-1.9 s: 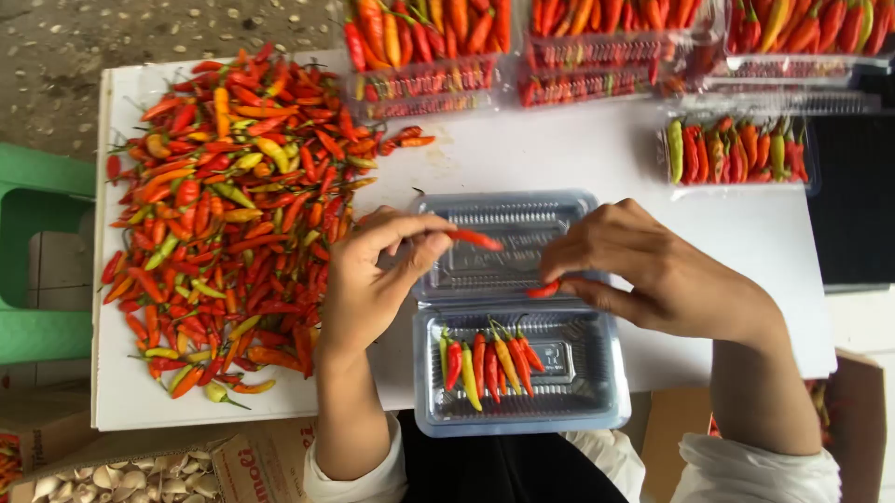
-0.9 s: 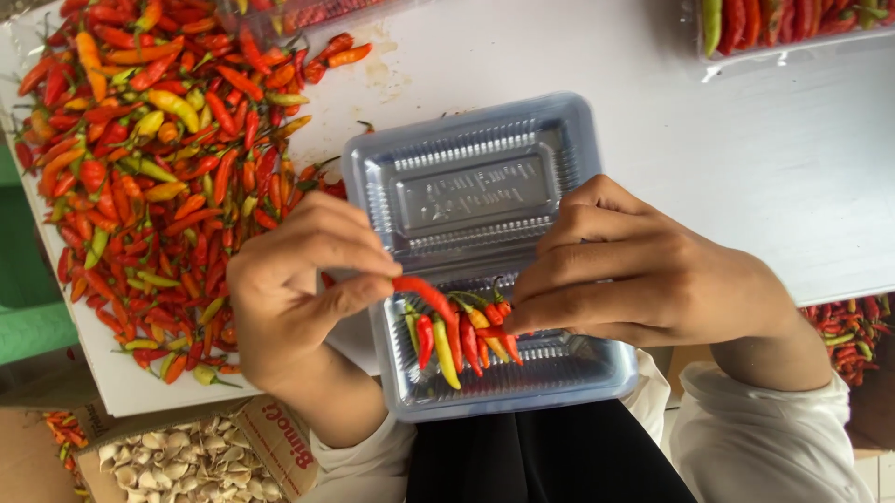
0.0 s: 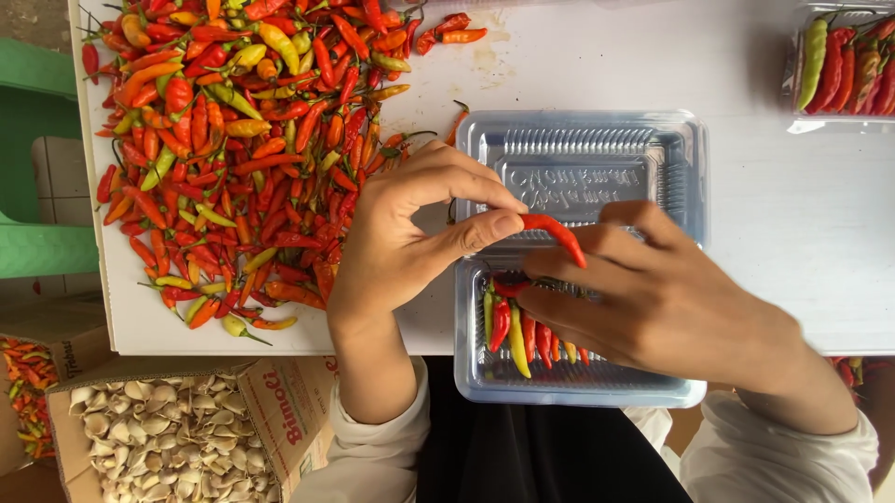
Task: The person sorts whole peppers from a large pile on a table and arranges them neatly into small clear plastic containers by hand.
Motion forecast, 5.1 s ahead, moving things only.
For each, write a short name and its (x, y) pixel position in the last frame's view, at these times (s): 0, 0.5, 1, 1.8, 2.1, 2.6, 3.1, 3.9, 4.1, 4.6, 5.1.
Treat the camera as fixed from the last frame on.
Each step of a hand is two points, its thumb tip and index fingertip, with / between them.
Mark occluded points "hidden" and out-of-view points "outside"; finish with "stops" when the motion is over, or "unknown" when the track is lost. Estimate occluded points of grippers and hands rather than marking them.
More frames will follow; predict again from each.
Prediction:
long curved red pepper: (558, 232) (528, 290) (498, 386) (506, 357) (506, 352) hidden hidden hidden hidden hidden hidden
left hand: (521, 224)/(520, 210) (525, 320)/(523, 295) (489, 383)/(483, 368) (498, 367)/(509, 354) (490, 355)/(494, 342) (543, 391)/(542, 321) (566, 345)/(592, 337) (590, 348)/(580, 308) (594, 343)/(588, 311) (621, 373)/(577, 318) (598, 368)/(585, 324)
right hand: (533, 307)/(514, 288) (645, 222)/(638, 214) (649, 226)/(644, 219) (635, 225)/(635, 215) (635, 227)/(629, 216) (615, 230)/(614, 220) (610, 228)/(611, 215) (608, 331)/(607, 310) (604, 335)/(601, 302) (607, 348)/(605, 314) (602, 351)/(602, 308)

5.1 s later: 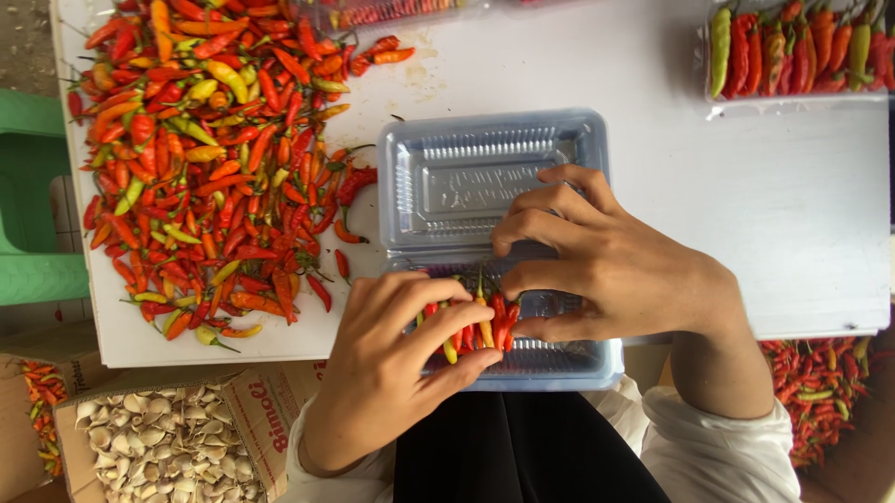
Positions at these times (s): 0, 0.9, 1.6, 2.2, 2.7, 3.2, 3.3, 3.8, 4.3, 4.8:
slender orange-red pepper: hidden hidden hidden hidden (174, 147) (192, 143) (187, 138) (189, 145) (202, 174) (230, 169)
red pepper with long stem: hidden hidden hidden hidden hidden hidden hidden hidden (248, 124) (501, 280)
left hand: (500, 352)/(485, 311) (384, 202)/(383, 191) (217, 172)/(204, 154) (231, 197)/(217, 184) (197, 178)/(178, 165) (193, 177)/(181, 147) (191, 184)/(170, 142) (178, 182)/(163, 155) (173, 191)/(165, 177) (173, 191)/(167, 177)
right hand: (509, 337)/(511, 297) (490, 281)/(497, 274) (495, 275)/(496, 268) (495, 271)/(492, 263) (497, 270)/(498, 259) (307, 85)/(305, 66) (295, 65)/(293, 64) (314, 76)/(301, 77) (256, 140)/(241, 125) (512, 290)/(495, 265)

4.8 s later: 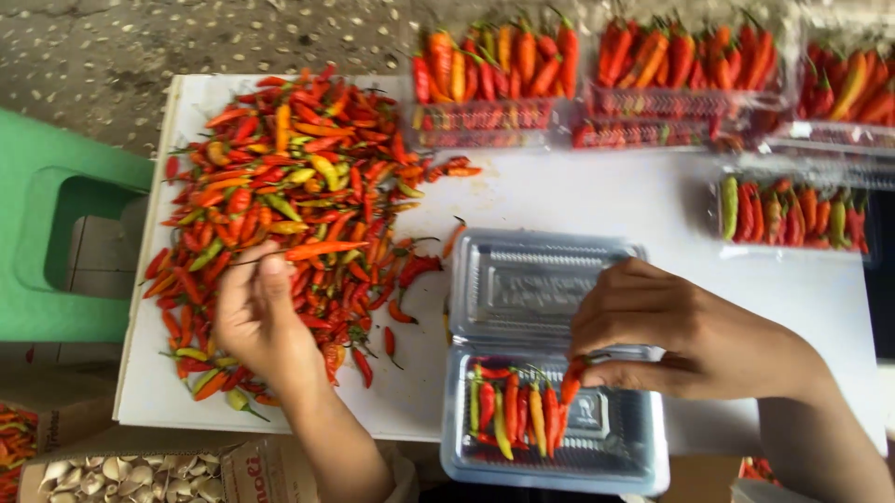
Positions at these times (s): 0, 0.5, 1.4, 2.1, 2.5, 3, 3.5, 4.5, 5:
slender orange-red pepper: (320, 250) (523, 372) (576, 409) (575, 413) (567, 417) (571, 419) (570, 433) stops
red pepper with long stem: (572, 381) (601, 392) (587, 400) (602, 403) (582, 411) (577, 403) stops
yellow-orange pepper: (537, 418) (537, 418) (537, 418) (537, 418) (537, 418) (537, 418) (579, 458) (558, 425) (565, 420)
left hand: (272, 264)/(266, 250) (504, 385)/(501, 377) (559, 377)/(558, 381) (578, 377)/(588, 372) (576, 376)/(593, 347) (573, 407)/(589, 366) (577, 423)/(587, 408) (564, 419)/(556, 408) (573, 422)/(568, 396)
right hand: (590, 393)/(570, 368) (618, 394)/(609, 377) (613, 393)/(608, 381) (630, 389)/(609, 373) (599, 393)/(587, 377) (633, 418)/(625, 395) (621, 450)/(620, 438) (583, 383)/(572, 380) (584, 383)/(572, 372)

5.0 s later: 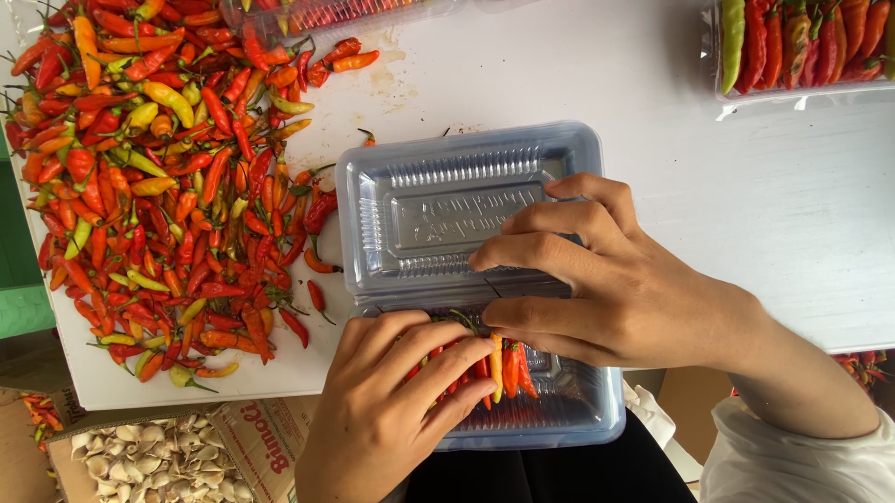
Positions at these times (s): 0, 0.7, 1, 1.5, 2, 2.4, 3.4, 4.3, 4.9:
curved yellow pepper: hidden hidden hidden hidden (129, 104) (273, 210) (553, 339) (544, 342) (499, 386)
short orange pepper: hidden hidden hidden hidden hidden hidden (493, 354) (535, 354) (554, 341)
left hand: (496, 375)/(490, 343) (238, 252)/(247, 237) (126, 191)/(114, 171) (164, 182)/(131, 162) (173, 169)/(143, 149) (184, 158)/(148, 138) (481, 355)/(473, 345) (541, 347)/(524, 349) (251, 321)/(272, 273)
right hand: (501, 330)/(491, 315) (499, 330)/(477, 309) (497, 307)/(487, 293) (188, 161)/(182, 151) (173, 141)/(176, 129) (321, 202)/(282, 181) (586, 321)/(560, 302) (577, 332)/(557, 328) (542, 350)/(517, 336)

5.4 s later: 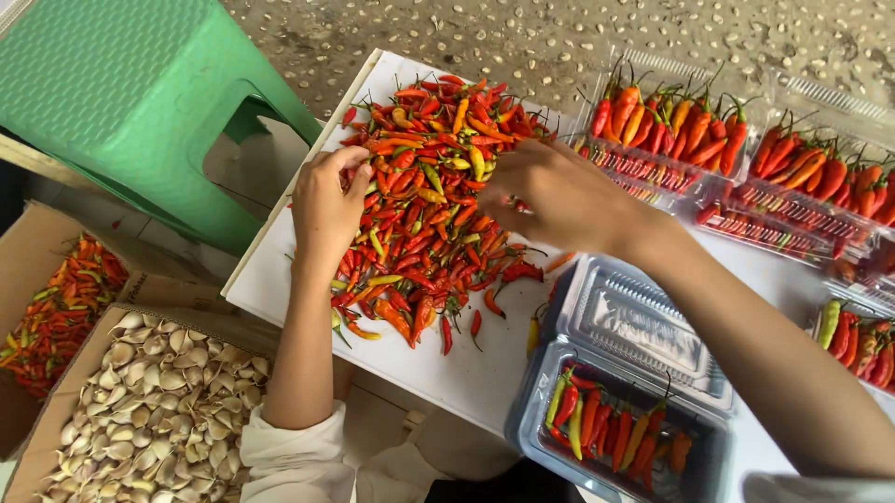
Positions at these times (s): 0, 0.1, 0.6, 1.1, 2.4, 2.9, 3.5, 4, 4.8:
plump wrinkled orange pepper: hidden hidden hidden (358, 148) (523, 228) (666, 380) (658, 362) (663, 387) (667, 376)
thin red-orange pepper: hidden hidden hidden hidden (623, 286) (703, 430) (671, 435) (675, 440) (685, 451)
left hand: (365, 170)/(367, 155) (351, 162)/(353, 145) (363, 161)/(365, 146) (365, 161)/(370, 144) (541, 236)/(526, 244) (693, 389)/(687, 368) (681, 366)/(677, 349) (685, 391)/(687, 372) (691, 378)/(697, 364)
right hand: (489, 218)/(488, 217) (444, 165)/(458, 164) (396, 134)/(386, 143) (403, 157)/(410, 154) (656, 287)/(636, 273) (758, 413)/(731, 407) (715, 409)/(695, 398) (725, 410)/(692, 393) (735, 410)/(716, 408)

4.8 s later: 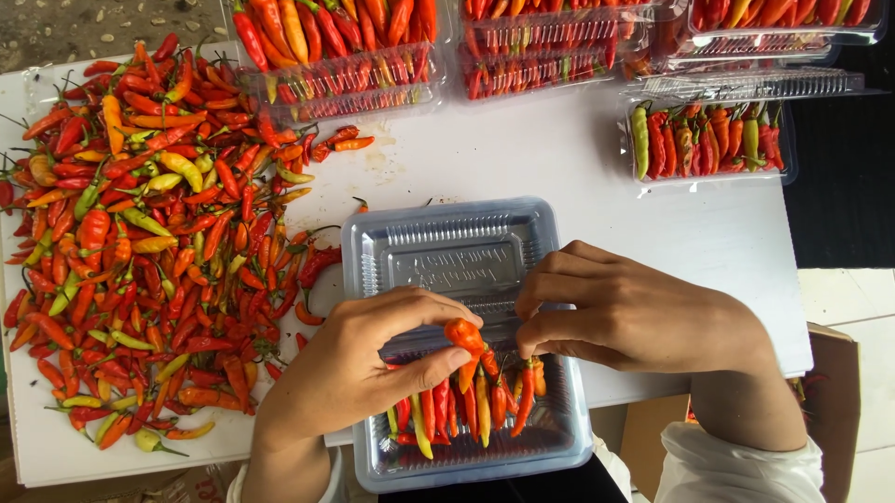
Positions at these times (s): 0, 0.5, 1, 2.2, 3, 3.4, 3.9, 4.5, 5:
plump wrinkled orange pepper: (466, 344) (482, 370) (474, 362) (473, 359) (524, 373) stops
thin red-orange pepper: (524, 398) (529, 400) (518, 395) (545, 400) (545, 400) (545, 400) (545, 400) hidden hidden
left hand: (466, 356)/(473, 328) (477, 381)/(489, 354) (477, 374)/(482, 346) (475, 370)/(481, 343) (538, 398)/(507, 410) (516, 446)/(508, 441) (67, 318)/(92, 284) (84, 235)/(58, 209) (113, 210)/(83, 184)
right hand: (535, 352)/(524, 352) (541, 367)/(522, 364) (513, 366)/(498, 360) (559, 354)/(541, 356) (553, 356)/(528, 341) (543, 358)/(511, 339) (348, 314)/(325, 306) (114, 167)/(130, 171) (112, 164)/(137, 153)

